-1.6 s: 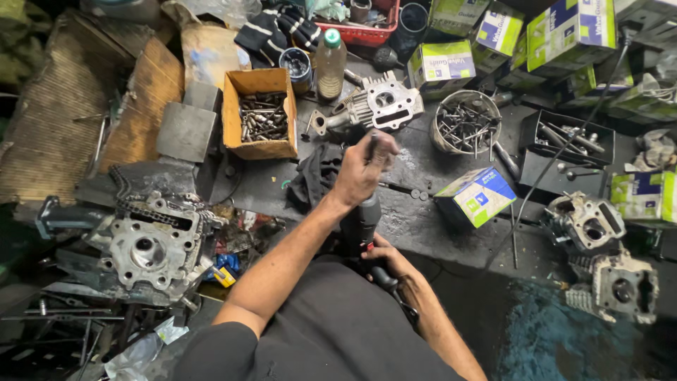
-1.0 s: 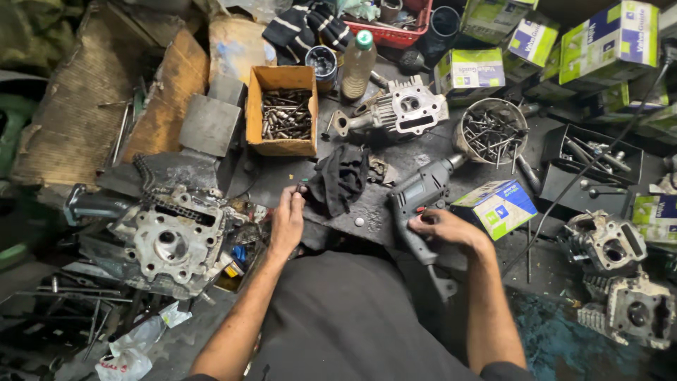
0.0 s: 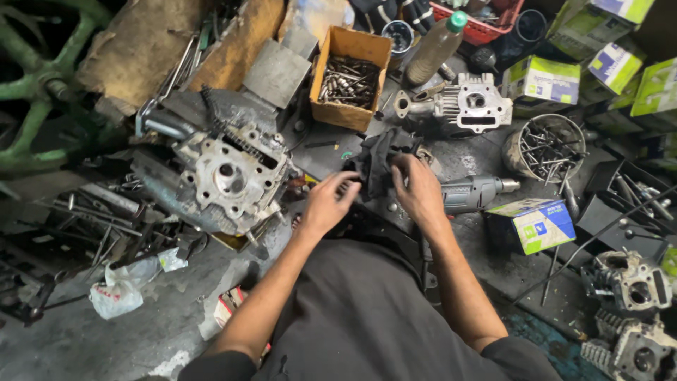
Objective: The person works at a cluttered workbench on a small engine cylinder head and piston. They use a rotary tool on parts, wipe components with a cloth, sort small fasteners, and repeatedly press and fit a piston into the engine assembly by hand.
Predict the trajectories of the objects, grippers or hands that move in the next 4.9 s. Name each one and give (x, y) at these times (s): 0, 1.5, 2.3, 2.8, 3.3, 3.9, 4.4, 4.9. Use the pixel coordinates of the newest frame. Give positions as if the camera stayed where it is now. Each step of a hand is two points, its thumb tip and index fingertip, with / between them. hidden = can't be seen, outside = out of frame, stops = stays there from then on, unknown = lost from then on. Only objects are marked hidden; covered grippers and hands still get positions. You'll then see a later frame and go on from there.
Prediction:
black cloth: (379, 161) (385, 162) (385, 162) (373, 157) (417, 165) (416, 226) (461, 224) (539, 198)
engine valve: hidden hidden hidden (211, 317) (410, 250) (456, 221) (541, 202) (488, 209)
left hand: (357, 186)/(354, 174) (247, 241)/(244, 223) (220, 201)/(229, 176) (194, 309)/(205, 263) (369, 265)/(366, 240) (423, 232)/(424, 209) (411, 233)/(411, 226) (377, 243)/(375, 206)
right hand: (394, 172)/(398, 161) (308, 187)/(292, 180) (293, 211)/(288, 189) (397, 145)/(394, 129) (468, 157)/(457, 154) (428, 222)/(413, 198) (522, 199)/(498, 188) (542, 215)/(521, 194)

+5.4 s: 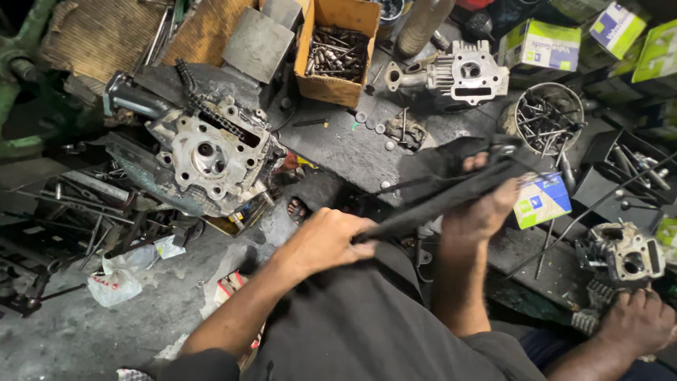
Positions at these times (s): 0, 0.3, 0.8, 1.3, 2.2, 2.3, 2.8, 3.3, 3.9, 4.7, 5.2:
black cloth: (455, 188) (408, 165) (394, 166) (400, 157) (387, 161) (383, 162) (385, 160) (372, 198) (369, 198) (485, 182) (391, 254)
engine valve: (429, 191) (399, 196) (392, 183) (384, 190) (383, 187) (383, 186) (377, 175) (367, 200) (355, 226) hidden hidden
left hand: (368, 248)/(371, 233) (379, 237)/(379, 201) (388, 218)/(395, 215) (378, 234)/(385, 232) (381, 241)/(394, 234) (377, 212)/(381, 215) (376, 205)/(384, 203) (364, 221)/(377, 212) (345, 241)/(345, 222) (328, 126)/(324, 119) (383, 256)/(396, 207)
right hand: (519, 164)/(501, 152) (407, 176)/(403, 167) (388, 195)/(387, 171) (392, 186)/(391, 163) (410, 159)/(400, 146) (403, 170)/(385, 159) (392, 183)/(390, 173) (383, 185)/(367, 176) (390, 230)/(384, 226) (504, 199)/(507, 192) (435, 247)/(426, 226)

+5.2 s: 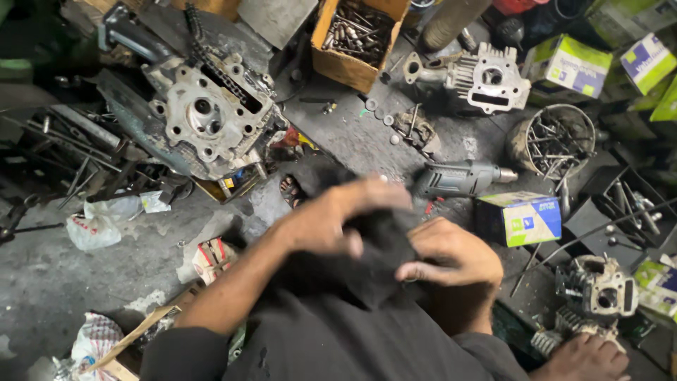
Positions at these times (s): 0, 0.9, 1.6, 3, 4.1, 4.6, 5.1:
black cloth: (376, 249) (158, 108) (170, 120) (275, 204) (340, 168) (156, 94) (230, 173)
left hand: (368, 249)/(390, 202) (319, 219)/(329, 203) (300, 228)/(320, 216) (282, 231)/(296, 221) (252, 220)/(266, 212) (304, 211)/(314, 195) (308, 212)/(316, 203)
right hand: (422, 249)/(416, 227) (250, 176)/(215, 128) (267, 165)/(236, 136) (327, 228)/(322, 180) (331, 217)/(344, 215) (230, 170)/(220, 146) (247, 130)/(210, 129)

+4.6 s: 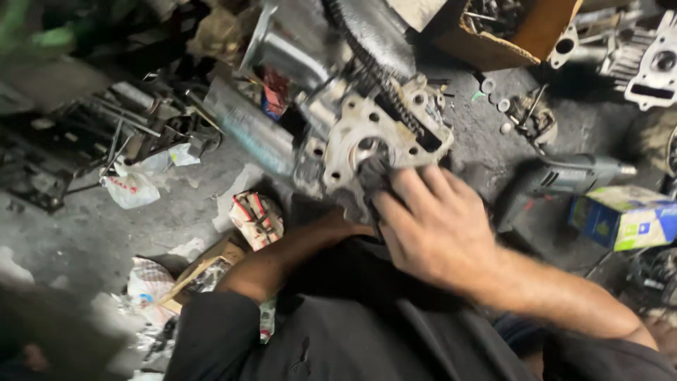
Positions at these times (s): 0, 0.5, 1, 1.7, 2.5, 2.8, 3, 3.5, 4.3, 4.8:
black cloth: (374, 178) (435, 213) (443, 242) (439, 210) (420, 211) (420, 233) (408, 230) (526, 190) (634, 159) (634, 159)
metal vise handle: (223, 126) (223, 126) (223, 126) (223, 126) (223, 126) (223, 126) (223, 126) (223, 126) (269, 160) (290, 176)
left hand: (402, 212)/(409, 190) (441, 238)/(437, 218) (433, 258)/(432, 230) (399, 246)/(394, 226) (415, 245)/(420, 228) (403, 252)/(406, 237) (398, 254)/(401, 241) (349, 242)/(350, 213) (218, 173)/(204, 116) (325, 151)/(314, 136)
right hand: (387, 215)/(380, 190) (434, 186)/(393, 187) (454, 191)/(448, 155) (463, 202)/(471, 186) (462, 181)/(429, 156) (490, 213)/(464, 181) (434, 192)/(412, 163) (579, 188)/(574, 160) (445, 209)/(430, 167) (399, 174)/(392, 147)

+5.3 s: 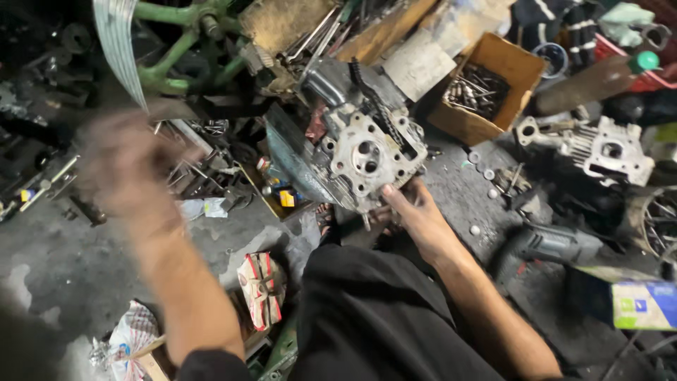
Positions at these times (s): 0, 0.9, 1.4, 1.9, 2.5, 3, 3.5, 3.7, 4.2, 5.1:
cylinder head with chain and intake pipe: (370, 155) (427, 283) (415, 303) (416, 317) (413, 313) (402, 316) (404, 331) (410, 327) (415, 305) (378, 298)
left hand: (157, 123)/(158, 104) (356, 269)/(328, 218) (352, 277)/(303, 223) (347, 240)/(375, 237) (331, 246)/(352, 240) (321, 237)/(347, 281) (302, 266)/(325, 262) (314, 259)/(339, 257) (386, 219)/(352, 173) (298, 223)/(293, 204)
right hand: (388, 188)/(388, 182) (459, 257)/(408, 256) (439, 288)/(389, 299) (426, 307)/(378, 324) (437, 314)/(377, 327) (428, 317)/(382, 337) (428, 336)/(388, 350) (431, 331)/(391, 346) (427, 331)/(381, 347) (413, 326)/(406, 379)

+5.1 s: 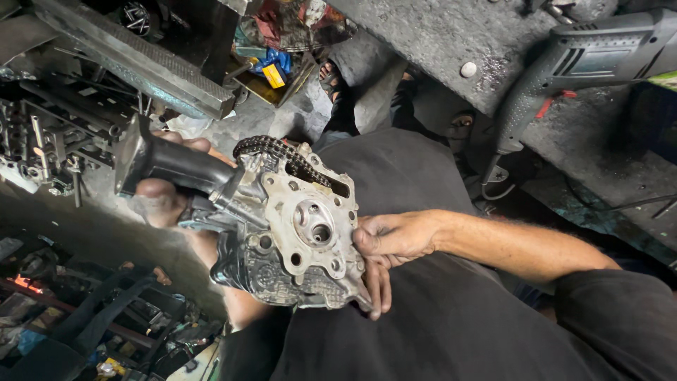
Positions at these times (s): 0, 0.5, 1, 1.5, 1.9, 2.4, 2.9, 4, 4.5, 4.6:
cylinder head with chain and intake pipe: (294, 228) (294, 214) (296, 231) (293, 256) (302, 250) (271, 233) (176, 67) (204, 31) (206, 30) (200, 30)
left hand: (143, 177)/(157, 139) (155, 171)/(151, 133) (184, 220)/(175, 192) outside/(191, 335) outside/(215, 356) (130, 332)/(81, 273) outside outside (189, 63)/(208, 47) (201, 55)/(226, 34)
right hand: (362, 235)/(361, 285) (362, 223)/(379, 256) (370, 224)/(345, 254) (379, 219)/(333, 228) (369, 236)/(337, 226) (354, 205)/(334, 200) (264, 122)/(262, 36) (265, 101)/(281, 46) (256, 103)/(277, 58) (248, 100)/(269, 57)

